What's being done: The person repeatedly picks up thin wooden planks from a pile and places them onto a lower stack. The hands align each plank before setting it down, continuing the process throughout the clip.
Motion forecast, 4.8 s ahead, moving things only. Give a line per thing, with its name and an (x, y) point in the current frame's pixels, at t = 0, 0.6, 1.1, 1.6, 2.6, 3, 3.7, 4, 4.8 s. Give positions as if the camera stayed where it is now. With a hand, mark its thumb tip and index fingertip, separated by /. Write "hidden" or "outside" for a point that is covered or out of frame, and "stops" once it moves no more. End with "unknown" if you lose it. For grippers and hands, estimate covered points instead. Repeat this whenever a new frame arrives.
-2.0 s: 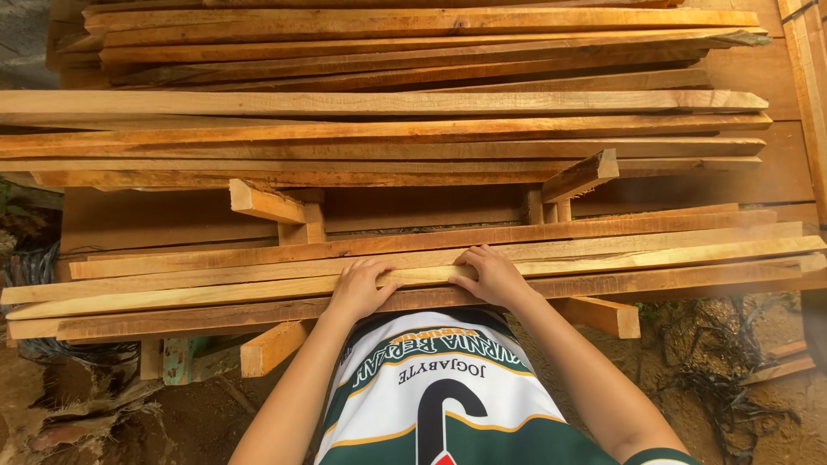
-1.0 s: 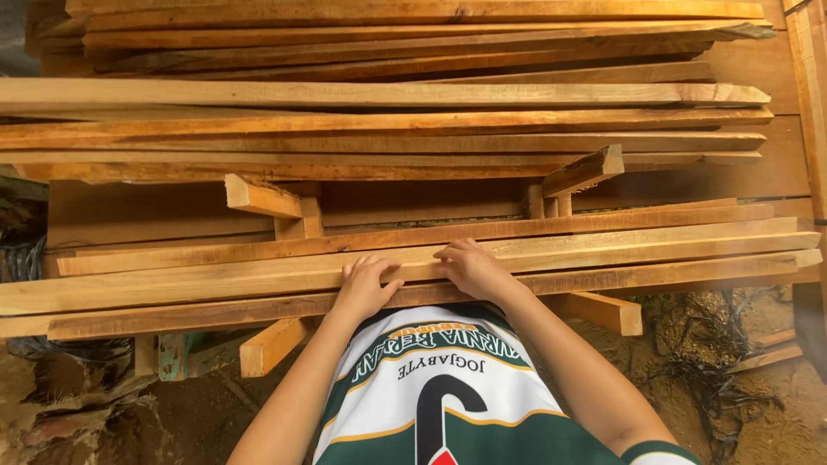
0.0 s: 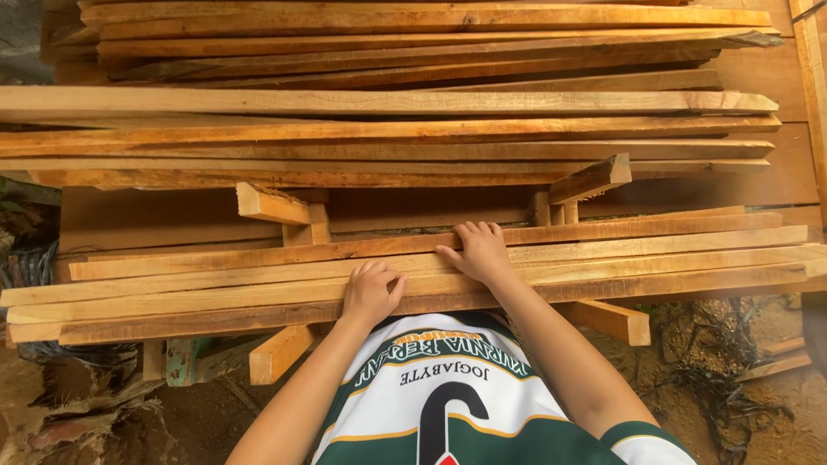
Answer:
long pale plank with pointed end: (413, 102) (403, 97) (407, 83) (429, 100) (432, 267) (434, 269) stops
left hand: (405, 280)/(400, 282) (364, 117)/(349, 94) (341, 101)/(332, 79) (364, 111)/(355, 137) (401, 281)/(393, 261) (403, 279)/(395, 264) (414, 253)/(396, 246) stops
right hand: (440, 249)/(453, 232) (459, 118)/(473, 93) (467, 104)/(475, 79) (475, 107)/(503, 124) (470, 275)/(480, 252) (469, 272)/(477, 257) (466, 278)/(476, 259) (483, 277)/(490, 260) (472, 283)/(482, 262)

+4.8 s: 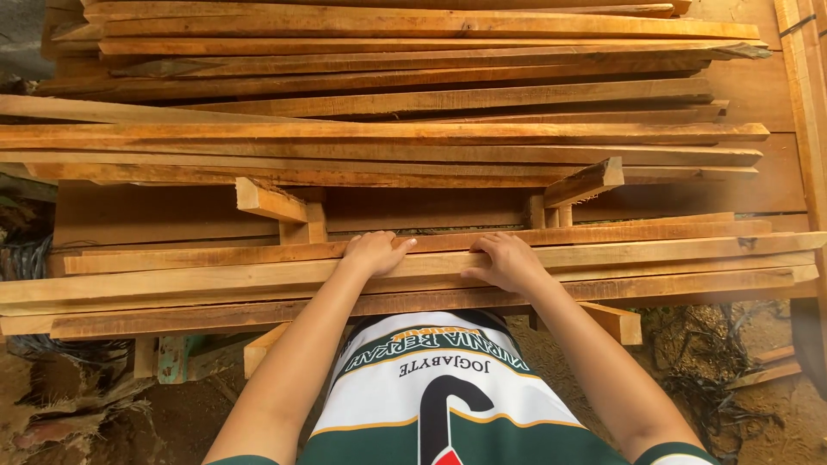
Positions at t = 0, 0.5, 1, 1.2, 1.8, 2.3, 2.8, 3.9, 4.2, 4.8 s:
dark brown wooden plank: (426, 301) (426, 301) (426, 301) (426, 301) (426, 301) (426, 301) (422, 299) (425, 240) stops
left hand: (409, 241)/(393, 242) (408, 238)/(392, 243) (407, 244)/(392, 240) (405, 252)/(391, 237) (401, 267)/(392, 239) (392, 264)/(386, 259) (391, 323)/(386, 291) (396, 258)/(379, 231) (398, 260)/(375, 235) (400, 252)/(383, 232)
right hand: (467, 273)/(477, 253) (464, 275)/(468, 257) (453, 274)/(456, 250) (454, 272)/(456, 251) (455, 266)/(458, 251) (456, 269)/(458, 253) (465, 318)/(468, 283) (457, 235)/(465, 228) (433, 223)/(460, 240) (439, 224)/(457, 236)

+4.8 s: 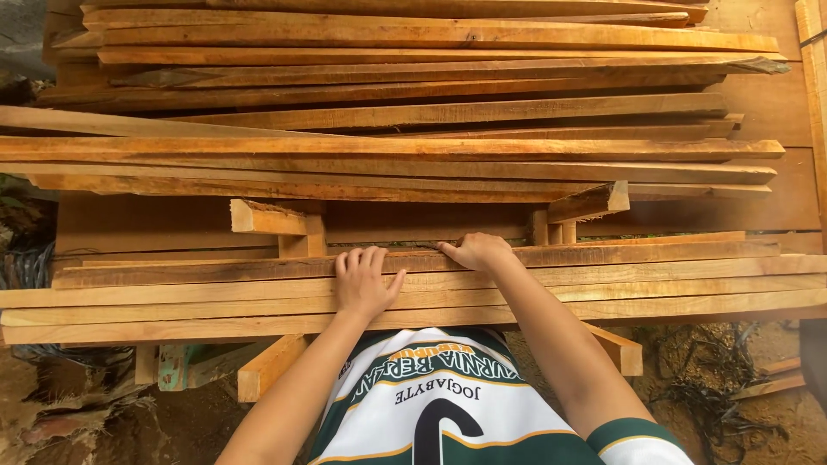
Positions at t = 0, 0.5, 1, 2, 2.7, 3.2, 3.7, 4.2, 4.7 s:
left hand: (402, 273)/(385, 251) (410, 268)/(400, 250) (414, 269)/(403, 254) (412, 277)/(404, 247) (411, 281)/(402, 257) (407, 277)/(401, 255) (407, 277)/(405, 250) (432, 289)/(407, 250) (426, 286)/(406, 248)
right hand: (442, 247)/(461, 256) (445, 268)/(455, 248) (437, 268)/(441, 243) (422, 235)/(451, 255) (432, 272)/(437, 250) (425, 266)/(436, 248) (428, 270)/(434, 251) (418, 245)/(450, 261) (423, 239)/(443, 248)

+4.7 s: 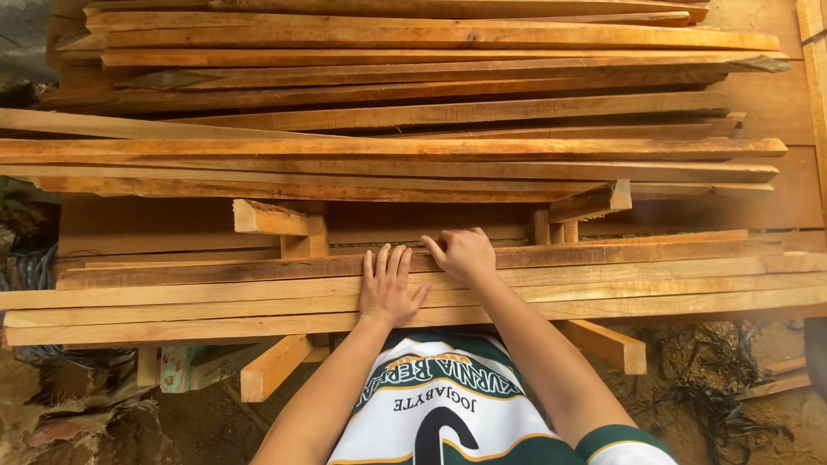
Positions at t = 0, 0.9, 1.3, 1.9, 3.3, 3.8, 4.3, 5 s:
long pale plank with pointed end: (426, 280) (437, 274) (443, 273) (435, 275) (370, 287) (403, 288) (421, 282) (413, 269)
pale wooden plank: (433, 298) (435, 292) (442, 293) (435, 293) (376, 304) (408, 302) (420, 299) (414, 289)
dark brown wooden plank: (424, 261) (424, 258) (426, 260) (431, 256) (383, 264) (407, 261) (420, 260) (416, 251)
stack of thin wooden planks: (429, 291) (434, 285) (441, 286) (434, 285) (377, 297) (407, 295) (421, 291) (414, 281)
left hand: (428, 288)/(408, 249) (535, 243)/(504, 249) (538, 250)/(500, 251) (385, 311)/(397, 336) (324, 295)/(331, 310) (331, 309)/(357, 308) (324, 304)/(344, 305) (319, 289)/(336, 290)
right hand: (425, 240)/(445, 249) (551, 273)/(516, 291) (543, 284)/(508, 278) (492, 313)/(485, 327) (308, 280)/(350, 266) (447, 318)/(440, 318) (520, 299)/(504, 295) (523, 282)/(504, 280)

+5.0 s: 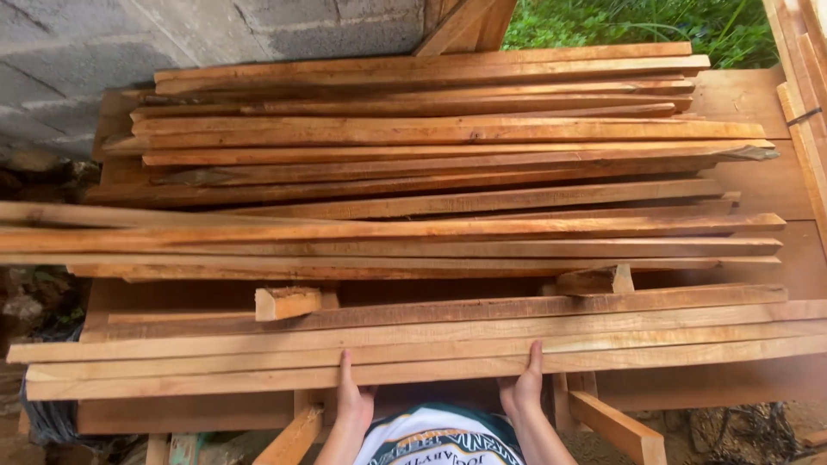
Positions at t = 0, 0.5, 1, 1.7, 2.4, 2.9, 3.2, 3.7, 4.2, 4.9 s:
long pale plank with pointed end: (433, 332) (431, 324) (440, 325) (441, 328) (450, 322) (450, 322) (450, 322) (505, 325) (496, 333) (451, 330)
left hand: (343, 354)/(358, 353) (355, 359)/(353, 362) (452, 377)/(419, 326) (493, 353)/(456, 314) (540, 336)/(491, 299) (533, 336)/(478, 300) (521, 331)/(474, 294) (708, 335)/(648, 272) (699, 346)/(649, 282) (710, 340)/(664, 283)
right hand: (540, 344)/(521, 340) (531, 336)/(534, 359) (457, 358)/(479, 315) (646, 325)/(652, 290) (648, 331)/(674, 295) (648, 345)/(678, 299) (665, 347)/(683, 303) (798, 306)/(824, 289) (810, 294)/(817, 286) (781, 307)/(764, 286)

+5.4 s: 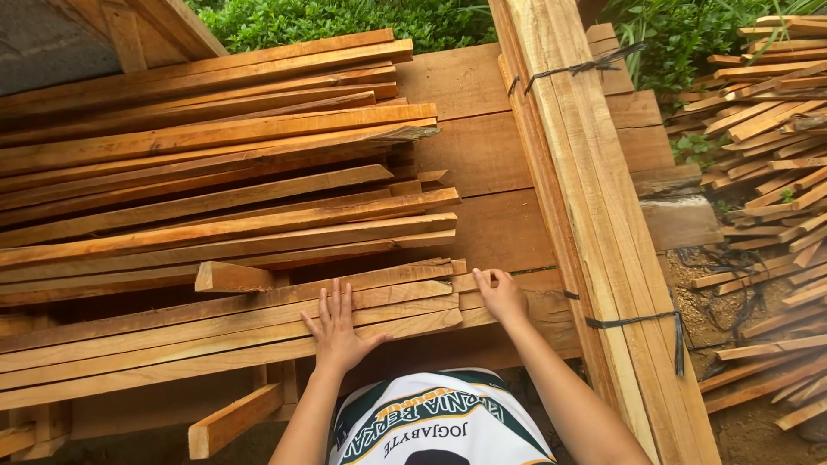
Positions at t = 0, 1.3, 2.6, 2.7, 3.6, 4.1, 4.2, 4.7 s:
left hand: (391, 335)/(350, 281) (392, 250)/(372, 263) (396, 293)/(376, 270) (393, 298)/(376, 271) (372, 303)/(354, 279) (372, 305)/(349, 276) (372, 305)/(349, 276) (424, 327)/(415, 279)
right hand: (473, 274)/(485, 275) (441, 265)/(442, 266) (459, 263)/(473, 259) (461, 272)/(476, 259) (465, 283)/(472, 289) (527, 313)/(502, 322) (528, 308)/(483, 314) (479, 293)/(460, 284)

